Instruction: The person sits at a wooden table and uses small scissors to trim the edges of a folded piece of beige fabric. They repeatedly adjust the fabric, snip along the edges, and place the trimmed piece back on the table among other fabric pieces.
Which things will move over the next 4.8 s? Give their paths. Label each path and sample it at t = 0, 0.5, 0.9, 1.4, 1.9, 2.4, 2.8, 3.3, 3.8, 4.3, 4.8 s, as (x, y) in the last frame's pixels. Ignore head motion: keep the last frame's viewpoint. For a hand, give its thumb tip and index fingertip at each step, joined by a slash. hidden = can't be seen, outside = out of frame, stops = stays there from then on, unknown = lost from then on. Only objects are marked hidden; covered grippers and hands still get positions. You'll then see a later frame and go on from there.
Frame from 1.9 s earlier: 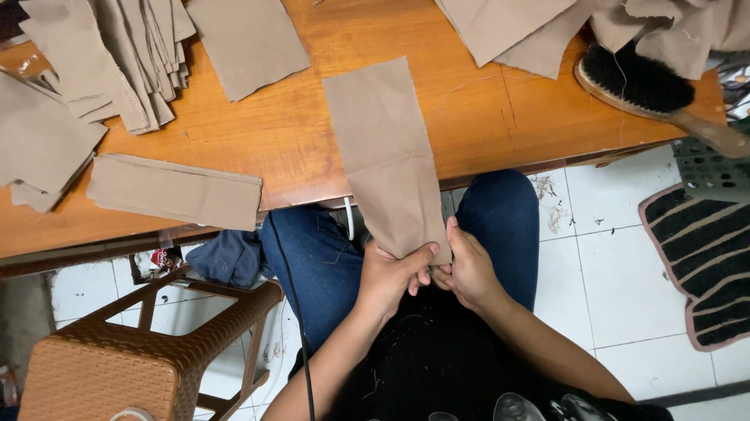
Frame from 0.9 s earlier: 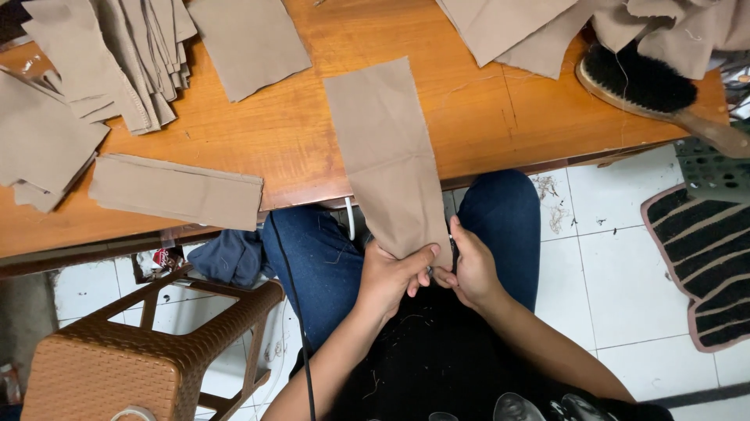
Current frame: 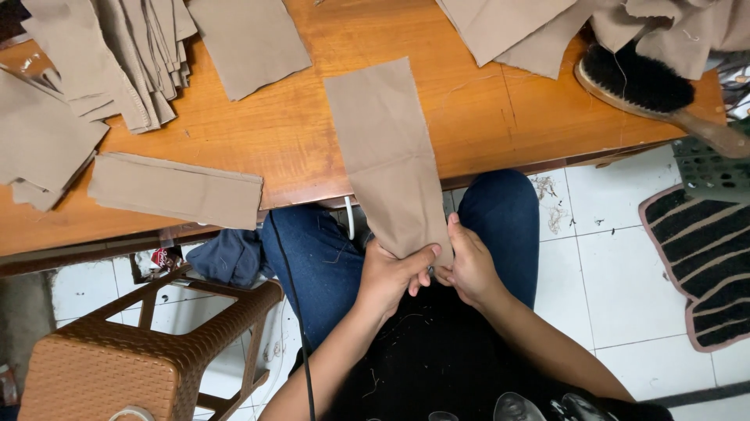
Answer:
right hand: (453, 214)/(431, 247) (456, 214)/(431, 243) (453, 215)/(429, 246) (454, 212)/(431, 244) (456, 212)/(431, 243) (454, 216)/(431, 247) (455, 213)/(430, 246) (455, 212)/(434, 244) (456, 200)/(418, 221) (458, 205)/(424, 223) (458, 203)/(425, 226)

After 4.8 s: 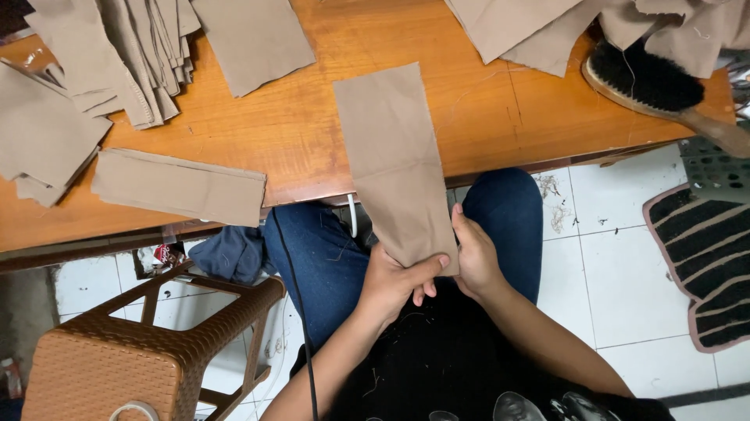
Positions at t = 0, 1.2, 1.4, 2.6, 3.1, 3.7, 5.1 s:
small dark scissors: (457, 237) (458, 237) (457, 236) (456, 232) (456, 230) (452, 221) (452, 217)

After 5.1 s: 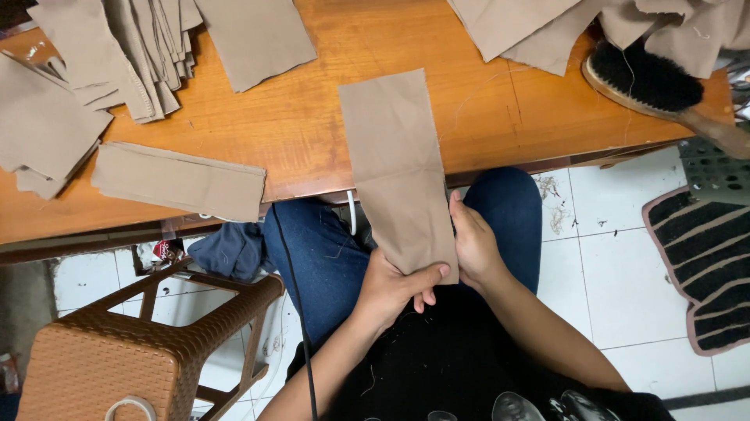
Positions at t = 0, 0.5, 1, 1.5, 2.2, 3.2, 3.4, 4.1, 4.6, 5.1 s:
left hand: (440, 273)/(438, 264) (441, 274)/(438, 264) (440, 277)/(437, 265) (440, 278)/(437, 265) (441, 278)/(438, 265) (442, 282)/(439, 271) (443, 282)/(441, 273) stops

